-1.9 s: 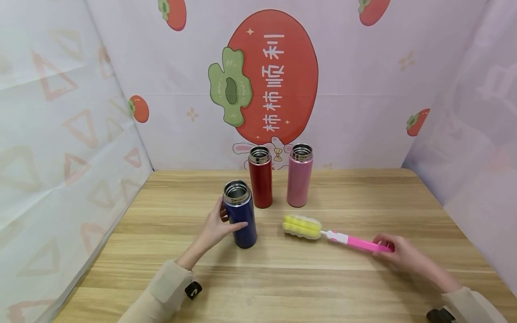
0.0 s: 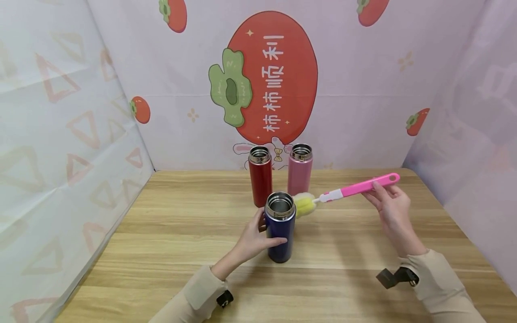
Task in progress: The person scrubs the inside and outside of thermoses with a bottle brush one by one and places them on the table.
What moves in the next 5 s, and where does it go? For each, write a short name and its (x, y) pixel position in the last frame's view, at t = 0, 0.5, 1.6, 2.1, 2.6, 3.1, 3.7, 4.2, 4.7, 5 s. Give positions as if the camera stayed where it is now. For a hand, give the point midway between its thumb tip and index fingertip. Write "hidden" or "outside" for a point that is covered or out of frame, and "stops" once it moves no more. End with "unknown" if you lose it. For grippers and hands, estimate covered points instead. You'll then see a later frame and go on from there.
bottle brush with pink handle and yellow sponge: (340, 193) (350, 176) (351, 166) (338, 145) (308, 133) (288, 140) (283, 152) (283, 167) (282, 178) (282, 186)
right hand: (377, 183) (398, 166) (404, 146) (380, 103) (325, 81) (289, 85) (282, 106) (281, 125) (282, 142) (281, 151)

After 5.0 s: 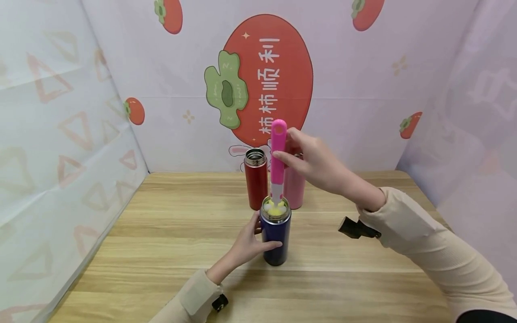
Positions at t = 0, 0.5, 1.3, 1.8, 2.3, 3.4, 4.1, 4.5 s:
blue thermos: (275, 233) (276, 233) (267, 227) (257, 234) (251, 236) (244, 240) (243, 239) (255, 236)
bottle brush with pink handle and yellow sponge: (277, 188) (279, 209) (287, 215) (289, 219) (304, 216) (324, 212) (314, 213) (293, 221)
left hand: (275, 225) (275, 226) (269, 230) (266, 235) (261, 237) (257, 240) (258, 239) (268, 238)
right hand: (277, 153) (278, 180) (306, 198) (318, 207) (344, 200) (367, 194) (354, 196) (326, 212)

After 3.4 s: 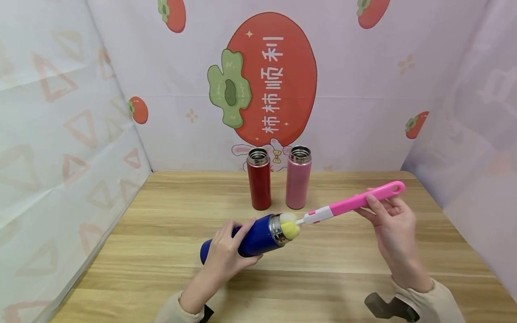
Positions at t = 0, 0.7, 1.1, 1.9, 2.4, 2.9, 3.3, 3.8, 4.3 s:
blue thermos: (246, 240) (246, 240) (257, 236) (253, 238) (250, 241) (245, 241) (243, 242) (244, 242) (252, 240)
bottle brush with pink handle and yellow sponge: (327, 213) (317, 214) (296, 222) (301, 222) (313, 218) (328, 213) (329, 213) (323, 214) (293, 227)
left hand: (259, 240) (261, 239) (270, 238) (266, 238) (263, 241) (259, 242) (258, 243) (259, 242) (265, 241)
right hand: (371, 195) (359, 197) (330, 212) (345, 207) (356, 200) (371, 196) (374, 196) (366, 196) (325, 217)

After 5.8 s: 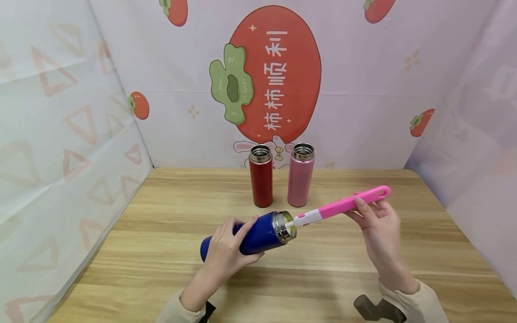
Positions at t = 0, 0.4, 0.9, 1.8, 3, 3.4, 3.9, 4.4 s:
bottle brush with pink handle and yellow sponge: (316, 214) (325, 210) (322, 212) (296, 223) (312, 216) (320, 213) (329, 211) (343, 210)
right hand: (359, 199) (370, 194) (366, 194) (329, 213) (355, 200) (363, 196) (375, 195) (390, 194)

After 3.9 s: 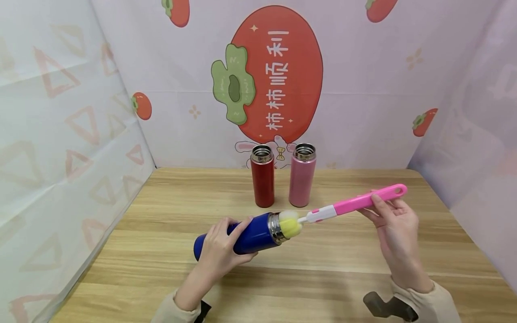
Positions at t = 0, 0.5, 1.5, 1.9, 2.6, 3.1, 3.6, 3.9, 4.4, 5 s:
bottle brush with pink handle and yellow sponge: (330, 211) (344, 210) (360, 210) (368, 208) (356, 196) (352, 193) (352, 201) (354, 210) (358, 216) (360, 205)
right hand: (376, 195) (392, 194) (410, 195) (423, 194) (409, 185) (406, 185) (407, 189) (408, 193) (408, 196) (409, 190)

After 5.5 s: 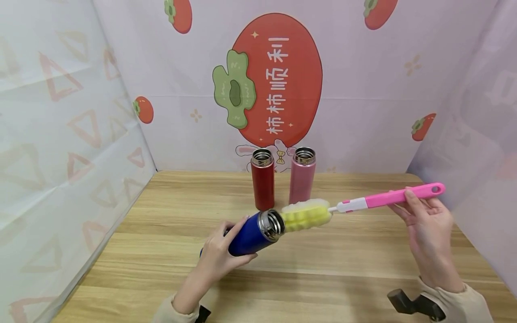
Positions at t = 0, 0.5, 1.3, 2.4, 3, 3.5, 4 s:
blue thermos: (245, 237) (247, 241) (255, 246) (259, 238) (255, 229) (257, 236) (258, 242)
bottle brush with pink handle and yellow sponge: (361, 204) (363, 206) (347, 204) (327, 200) (320, 231) (321, 205) (323, 185)
left hand: (252, 239) (248, 228) (246, 217) (245, 206) (238, 200) (243, 204) (245, 208)
right hand: (410, 191) (411, 194) (396, 189) (372, 182) (358, 201) (364, 184) (371, 172)

